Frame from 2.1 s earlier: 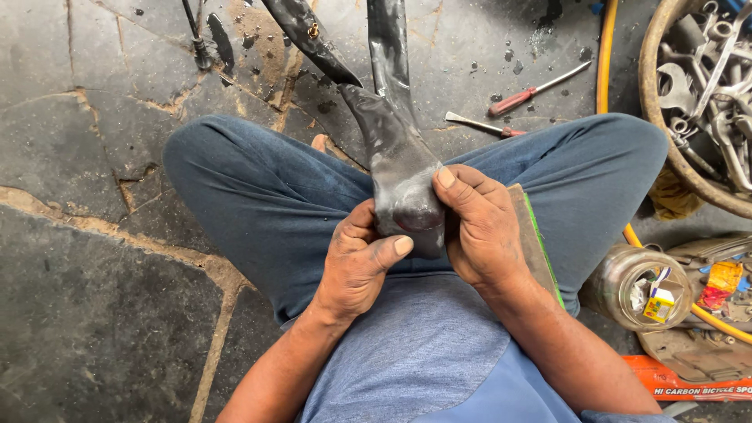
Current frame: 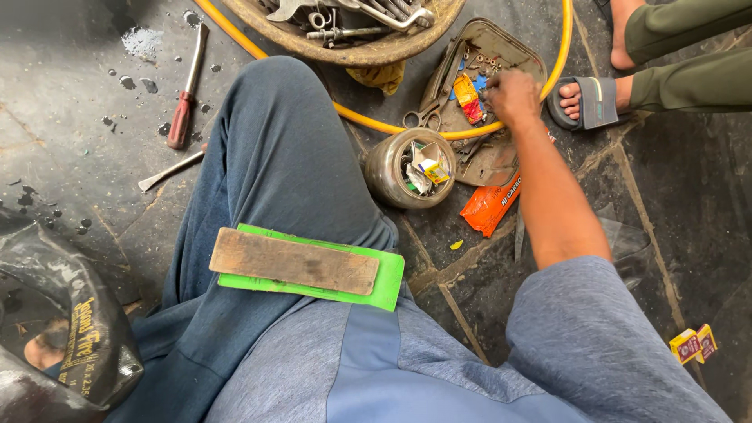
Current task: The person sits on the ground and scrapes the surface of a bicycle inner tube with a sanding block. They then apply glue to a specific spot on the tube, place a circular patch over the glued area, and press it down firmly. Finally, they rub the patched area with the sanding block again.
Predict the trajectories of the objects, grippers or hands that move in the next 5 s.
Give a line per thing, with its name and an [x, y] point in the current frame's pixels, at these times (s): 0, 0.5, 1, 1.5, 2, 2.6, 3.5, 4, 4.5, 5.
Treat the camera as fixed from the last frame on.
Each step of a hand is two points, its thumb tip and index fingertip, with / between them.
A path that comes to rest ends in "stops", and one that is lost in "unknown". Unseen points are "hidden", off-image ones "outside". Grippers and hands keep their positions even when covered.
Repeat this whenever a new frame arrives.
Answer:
black bicycle inner tube: hidden hidden [39, 355] [32, 359] [28, 387] [34, 386] [24, 398] [24, 390] [50, 370] [52, 364]
round rubber patch: hidden [503, 73] [493, 71] hidden hidden [293, 219] [166, 416] [180, 392] [190, 377] [184, 379]
blue patch backing film: hidden hidden hidden hidden hidden [293, 219] [166, 415] [179, 390] [190, 376] [183, 377]
right hand: [489, 85]/[491, 75] [494, 72]/[497, 62] [520, 49]/[502, 71] [489, 66]/[488, 63] unknown

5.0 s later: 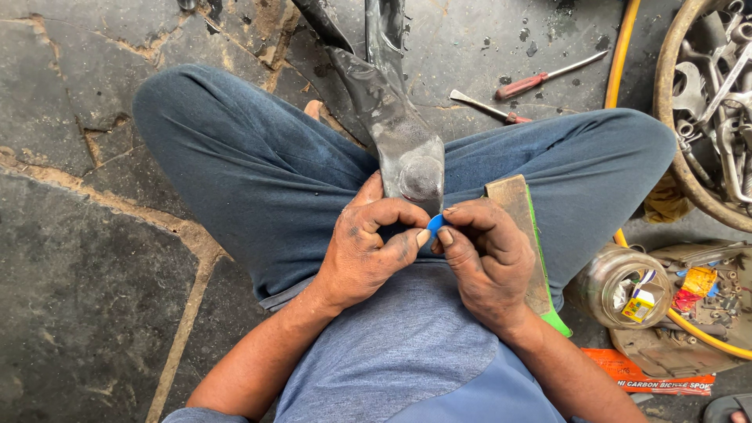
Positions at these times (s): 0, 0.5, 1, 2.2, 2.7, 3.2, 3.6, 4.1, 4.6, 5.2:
black bicycle inner tube: [404, 136] [405, 135] [408, 136] [404, 140] [399, 145] [399, 144] [407, 155] stops
round rubber patch: [434, 224] [438, 217] [438, 218] [438, 230] [434, 246] [437, 243] [500, 201] [460, 212] [437, 215] [425, 201]
blue patch backing film: [435, 223] [440, 215] [440, 217] [559, 200] hidden hidden hidden hidden hidden hidden
left hand: [422, 240]/[427, 230] [423, 230]/[429, 223] [424, 231]/[431, 226] [417, 241]/[416, 233] [414, 251]/[413, 246] [417, 251]/[419, 242] [413, 279]/[406, 201] [416, 278]/[407, 198] [417, 280]/[411, 194] [408, 267]/[378, 153]
right hand: [445, 231]/[449, 215] [451, 223]/[454, 208] [448, 221]/[454, 205] [554, 183]/[564, 180] [549, 205]/[572, 177] [468, 252]/[467, 236] [502, 224]/[512, 215] [467, 225]/[479, 219] [441, 234]/[447, 225] [470, 214]/[458, 202]

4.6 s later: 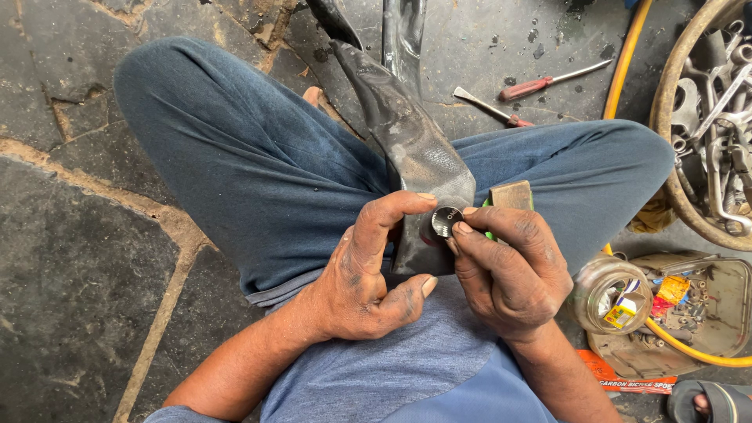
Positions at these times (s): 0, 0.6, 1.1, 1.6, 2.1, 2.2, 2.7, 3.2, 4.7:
black bicycle inner tube: [423, 159] [425, 157] [454, 155] [365, 19] [363, 28] [364, 38] [397, 27] [395, 15] [471, 23]
round rubber patch: [447, 221] [437, 207] [445, 198] [394, 93] outside outside hidden hidden hidden
left hand: [423, 287]/[425, 199] [414, 273]/[391, 153] [428, 249]/[408, 135] [312, 11]/outside [350, 48]/outside [353, 53]/outside [386, 111]/[384, 39] [401, 79]/[406, 63] [421, 25]/[429, 1]
right hand: [449, 240]/[458, 233] [481, 222]/[467, 208] [480, 179]/[450, 182] outside/[626, 420] [431, 137]/[434, 70] [428, 121]/[424, 81] [529, 57]/[530, 52] [445, 87]/[441, 44] [461, 114]/[434, 114]

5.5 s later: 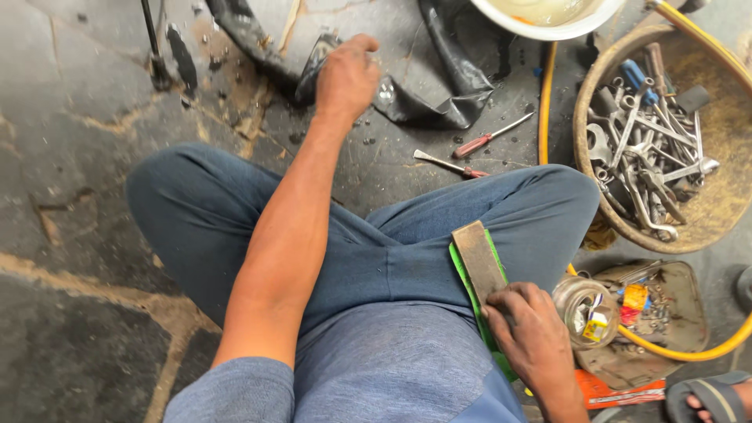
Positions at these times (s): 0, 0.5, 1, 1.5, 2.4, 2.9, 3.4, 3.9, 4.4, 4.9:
black bicycle inner tube: [394, 100] [390, 97] [413, 104] [413, 104] [413, 104] [361, 75] [364, 72] [372, 75] [375, 69] [377, 71]
rectangular brown sanding block: [482, 273] [495, 273] [573, 264] [511, 292] [586, 197] [458, 42] [435, 65] [501, 27] [467, 55] [478, 35]
green-backed sandpaper sheet: [470, 296] [470, 296] [479, 303] [506, 179] [660, 271] stops
left hand: [371, 64]/[373, 48] [366, 63]/[368, 44] [491, 266]/[487, 236] [502, 154]/[493, 152] [382, 118]/[367, 86] [385, 113]/[380, 102] [395, 126]/[386, 113] [396, 114]/[390, 93] [398, 112]/[391, 101] [398, 114]/[391, 101]
right hand: [485, 305]/[493, 293] [500, 304]/[524, 279] [630, 301]/[566, 259] [575, 382]/[548, 334] [617, 182]/[604, 158] [450, 56]/[456, 49] [419, 53]/[430, 49] [460, 59]/[461, 32] [447, 60]/[453, 52] [463, 41]/[452, 22]

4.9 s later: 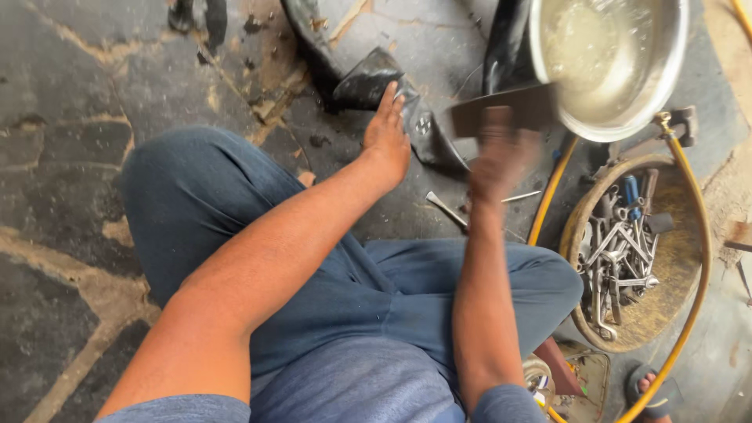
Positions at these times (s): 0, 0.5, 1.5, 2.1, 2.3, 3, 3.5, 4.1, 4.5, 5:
black bicycle inner tube: [409, 103] [411, 100] [415, 97] [414, 101] [411, 112] [416, 105] [406, 106] [386, 81] [408, 105] [402, 103]
rectangular brown sanding block: [503, 112] [519, 125] [490, 117] [503, 114] [494, 118] [524, 126] [478, 120] [526, 131] [458, 171] [533, 122]
left hand: [402, 148]/[398, 129] [394, 153]/[396, 129] [398, 154]/[398, 134] [386, 159]/[396, 133] [401, 156]/[401, 130] [401, 156]/[398, 137] [402, 159]/[398, 139] [418, 148]/[433, 125] [387, 176]/[404, 127] [389, 161]/[409, 138]
right hand: [502, 121]/[500, 97] [525, 128]/[535, 125] [465, 116]/[477, 113] [493, 118]/[498, 110] [487, 125]/[485, 107] [497, 124]/[514, 112] [481, 129]/[495, 114] [518, 134]/[517, 130] [454, 160]/[446, 161] [511, 132]/[516, 130]

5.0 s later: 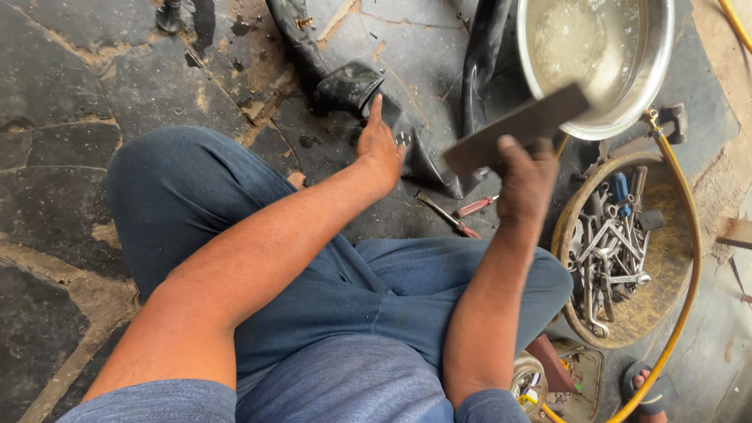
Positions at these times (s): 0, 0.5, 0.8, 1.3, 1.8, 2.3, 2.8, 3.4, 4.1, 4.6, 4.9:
black bicycle inner tube: [391, 112] [385, 117] [387, 114] [387, 98] [387, 111] [377, 99] [382, 98] [382, 109] [375, 99] [380, 101] [383, 109]
rectangular brown sanding block: [517, 129] [457, 133] [456, 131] [442, 122] [461, 139] [432, 129] [431, 128] [452, 137] [435, 129] [443, 131] [467, 143]
left hand: [380, 168]/[399, 145] [390, 166]/[387, 146] [393, 168]/[389, 145] [393, 169]/[388, 144] [381, 186]/[385, 155] [374, 173]/[375, 156] [376, 163]/[378, 148] [379, 165]/[380, 145] [381, 158]/[378, 142] [381, 174]/[382, 147] [376, 169]/[381, 146]
right hand: [496, 139]/[501, 137] [454, 126]/[463, 111] [452, 120]/[462, 102] [443, 134]/[448, 125] [460, 123]/[460, 112] [456, 133]/[459, 117] [440, 137]/[444, 127] [441, 130]/[444, 126] [436, 136]/[438, 137] [439, 137]/[437, 141] [442, 139]/[441, 129]

